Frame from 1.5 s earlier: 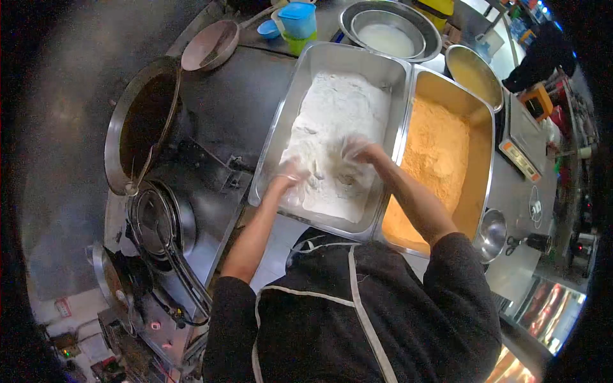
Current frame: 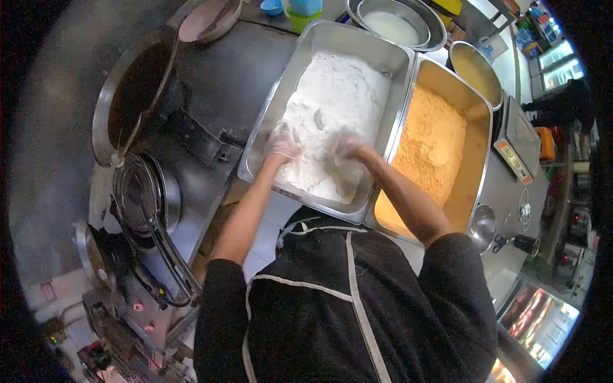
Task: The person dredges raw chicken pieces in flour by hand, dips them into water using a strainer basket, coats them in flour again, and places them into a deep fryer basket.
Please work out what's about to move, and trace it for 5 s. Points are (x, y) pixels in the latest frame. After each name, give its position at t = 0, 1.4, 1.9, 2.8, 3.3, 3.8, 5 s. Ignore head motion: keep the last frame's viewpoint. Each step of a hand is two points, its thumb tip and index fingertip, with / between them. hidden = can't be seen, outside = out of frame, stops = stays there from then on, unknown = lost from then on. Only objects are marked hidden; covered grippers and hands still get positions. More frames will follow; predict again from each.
left hand: (301, 144)/(290, 125) (307, 132)/(300, 131) (298, 128)/(285, 122) (297, 106)/(310, 109) (296, 128)/(289, 124) (315, 168)/(317, 165) (325, 128)/(289, 103)
right hand: (328, 154)/(332, 151) (308, 142)/(317, 140) (334, 116)/(329, 103) (314, 119)/(323, 105) (331, 117)/(331, 108) (314, 178)/(314, 165) (335, 112)/(342, 108)

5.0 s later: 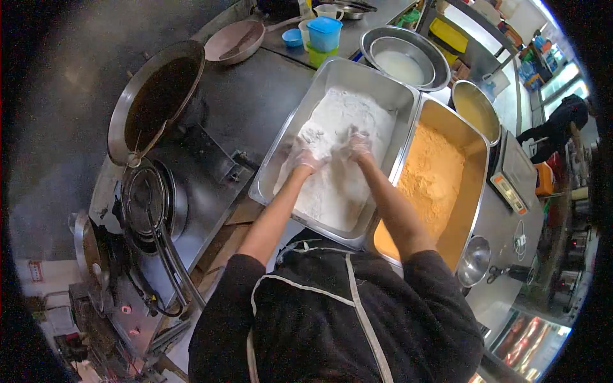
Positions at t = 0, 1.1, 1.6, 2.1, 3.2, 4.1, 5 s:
left hand: (333, 159)/(302, 133) (300, 154)/(290, 134) (301, 173)/(298, 163) (303, 168)/(297, 160) (302, 154)/(297, 151) (317, 197)/(316, 185) (314, 165)/(309, 160)
right hand: (343, 146)/(349, 142) (352, 134)/(356, 119) (344, 168)/(340, 161) (347, 146)/(345, 148) (356, 163)/(354, 158) (324, 183)/(322, 175) (359, 153)/(360, 145)

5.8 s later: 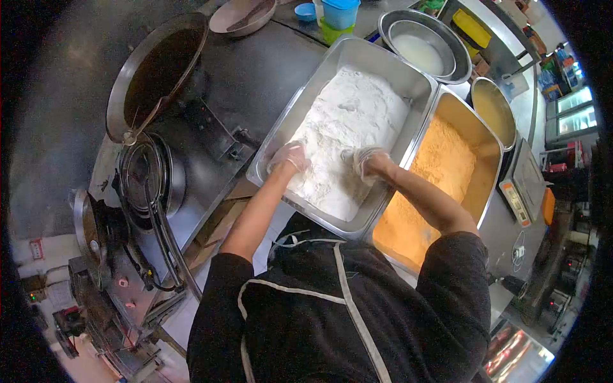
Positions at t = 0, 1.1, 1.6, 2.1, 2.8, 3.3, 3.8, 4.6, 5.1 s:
handful of flour-coated chicken pieces: hidden hidden hidden hidden (309, 122) (284, 187) (250, 290) outside outside
handful of flour-coated chicken pieces: hidden hidden hidden hidden (337, 117) (349, 159) (304, 169) (268, 291) (188, 329)
left hand: (310, 159)/(301, 150) (300, 159)/(289, 153) (300, 159)/(290, 152) (302, 166)/(292, 156) (316, 132)/(311, 122) (280, 189)/(277, 172) (256, 293)/(257, 287) (295, 382)/(295, 382) outside
right hand: (366, 174)/(365, 167) (347, 139)/(346, 136) (348, 117)/(345, 107) (343, 107)/(338, 104) (337, 123)/(336, 109) (351, 162)/(350, 144) (298, 174)/(297, 156) (260, 291)/(262, 286) (189, 332)/(185, 327)

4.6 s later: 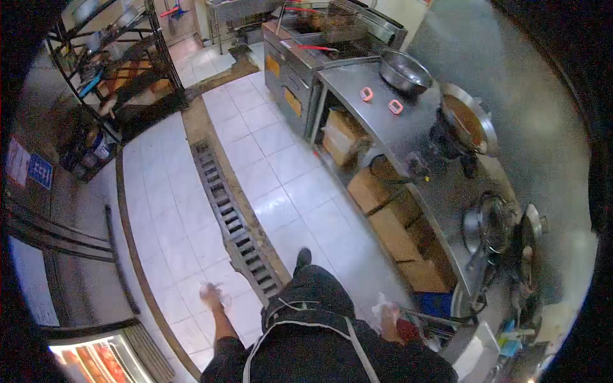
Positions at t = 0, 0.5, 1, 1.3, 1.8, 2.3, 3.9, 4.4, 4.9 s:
handful of flour-coated chicken pieces: (208, 290) (192, 229) (190, 50) outside outside hidden hidden hidden hidden
handful of flour-coated chicken pieces: (382, 305) (332, 169) (294, 30) (314, 8) (343, 4) (337, 9) hidden hidden hidden
left hand: (212, 284)/(210, 283) (191, 222)/(186, 218) (194, 50)/(191, 53) outside outside (349, 12)/(351, 13) (325, 128)/(326, 130) (369, 220)/(369, 224) (436, 334)/(433, 335)
right hand: (388, 300)/(387, 300) (330, 170)/(335, 166) (296, 29)/(295, 30) (315, 6)/(320, 6) (344, 3)/(348, 3) (338, 10)/(341, 8) (192, 184)/(195, 184) (218, 238)/(219, 239) (324, 381)/(324, 377)

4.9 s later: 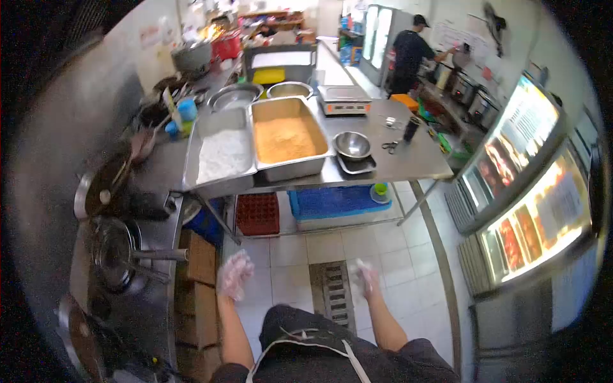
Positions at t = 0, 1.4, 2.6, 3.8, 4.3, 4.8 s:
left hand: (244, 263)/(244, 255) (214, 171)/(211, 174) (214, 150)/(215, 153) (218, 155)/(222, 155) (206, 146)/(212, 150) (218, 143)/(218, 146)
right hand: (363, 267)/(359, 268) (228, 170)/(230, 171) (222, 142)/(225, 144) (223, 163)/(219, 150) (230, 142)/(234, 133) (222, 136)/(219, 139)

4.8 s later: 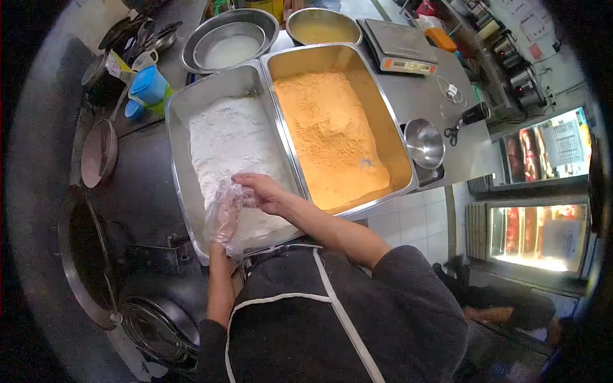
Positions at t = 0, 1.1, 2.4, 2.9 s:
left hand: (238, 200)/(233, 191) (254, 242)/(254, 245) outside/(355, 381) (380, 368)/(378, 363)
right hand: (238, 178)/(232, 178) (265, 229)/(259, 217) (279, 306)/(278, 311) outside

